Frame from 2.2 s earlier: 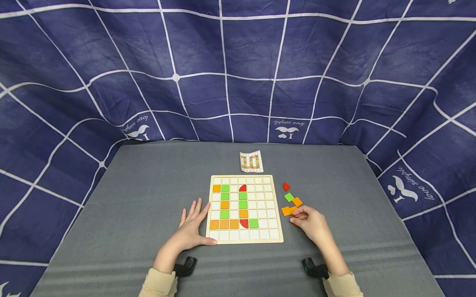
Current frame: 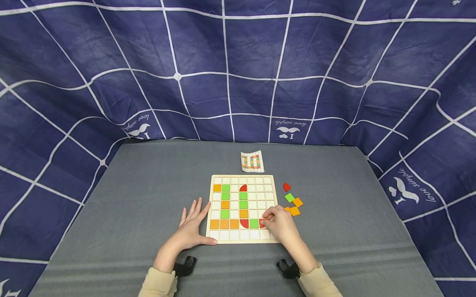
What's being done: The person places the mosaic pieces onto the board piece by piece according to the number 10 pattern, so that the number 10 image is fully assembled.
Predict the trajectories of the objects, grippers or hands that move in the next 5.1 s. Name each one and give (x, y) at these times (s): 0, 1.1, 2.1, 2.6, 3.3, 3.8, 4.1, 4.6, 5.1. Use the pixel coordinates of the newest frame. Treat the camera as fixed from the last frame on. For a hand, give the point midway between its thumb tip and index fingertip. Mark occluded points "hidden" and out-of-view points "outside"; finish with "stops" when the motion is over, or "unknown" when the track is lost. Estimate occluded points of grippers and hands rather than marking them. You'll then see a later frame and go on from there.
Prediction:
orange square tile: (298, 202) (297, 201) (295, 195) (268, 203) (262, 212) stops
right hand: (261, 225) (297, 201) (291, 198) (266, 205) (260, 214) (260, 214) (267, 204) (288, 196) (287, 199)

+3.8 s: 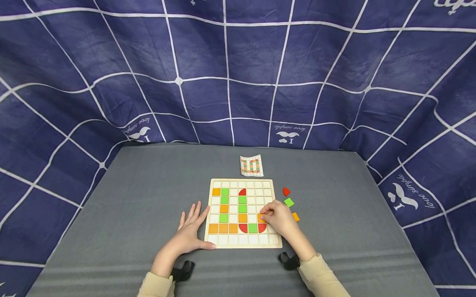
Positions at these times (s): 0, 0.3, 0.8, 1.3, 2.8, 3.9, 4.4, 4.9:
green square tile: (289, 202) (289, 202) (289, 202) (288, 201) (268, 201) (261, 209) stops
right hand: (259, 218) (267, 208) (287, 200) (286, 203) (267, 201) (258, 207) (259, 209) (277, 196)

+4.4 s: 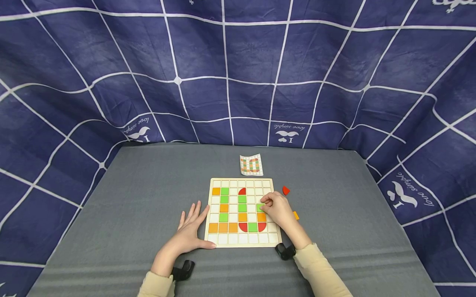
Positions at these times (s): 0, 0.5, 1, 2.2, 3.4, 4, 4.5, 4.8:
orange square tile: (296, 215) (296, 215) (296, 215) (294, 219) (259, 197) stops
right hand: (258, 208) (277, 195) (290, 210) (291, 218) (258, 196) (257, 199) (278, 184) (284, 188)

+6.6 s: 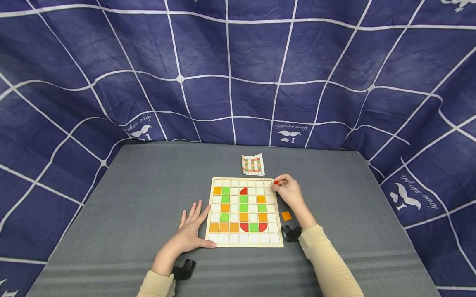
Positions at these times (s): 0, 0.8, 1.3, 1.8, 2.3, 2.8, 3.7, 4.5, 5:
red quarter-circle tile: (277, 183) (265, 185) (261, 189) stops
orange square tile: (286, 216) (286, 216) (286, 216) (286, 216) (286, 216) (286, 216) (286, 214) (283, 201) (264, 189)
right hand: (271, 185) (262, 186) (259, 189) (258, 190) (258, 192) (270, 190) (282, 218) (280, 204) (264, 189)

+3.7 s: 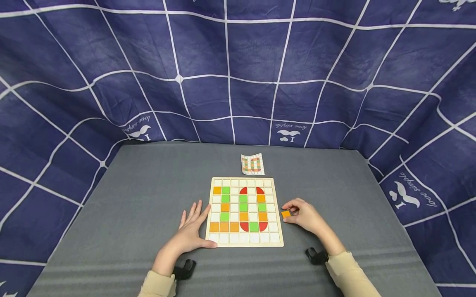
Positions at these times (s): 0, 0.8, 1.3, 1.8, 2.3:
orange square tile: (286, 214) (282, 200) (264, 188) (253, 188) hidden
right hand: (282, 217) (280, 204) (263, 189) (251, 187) unknown

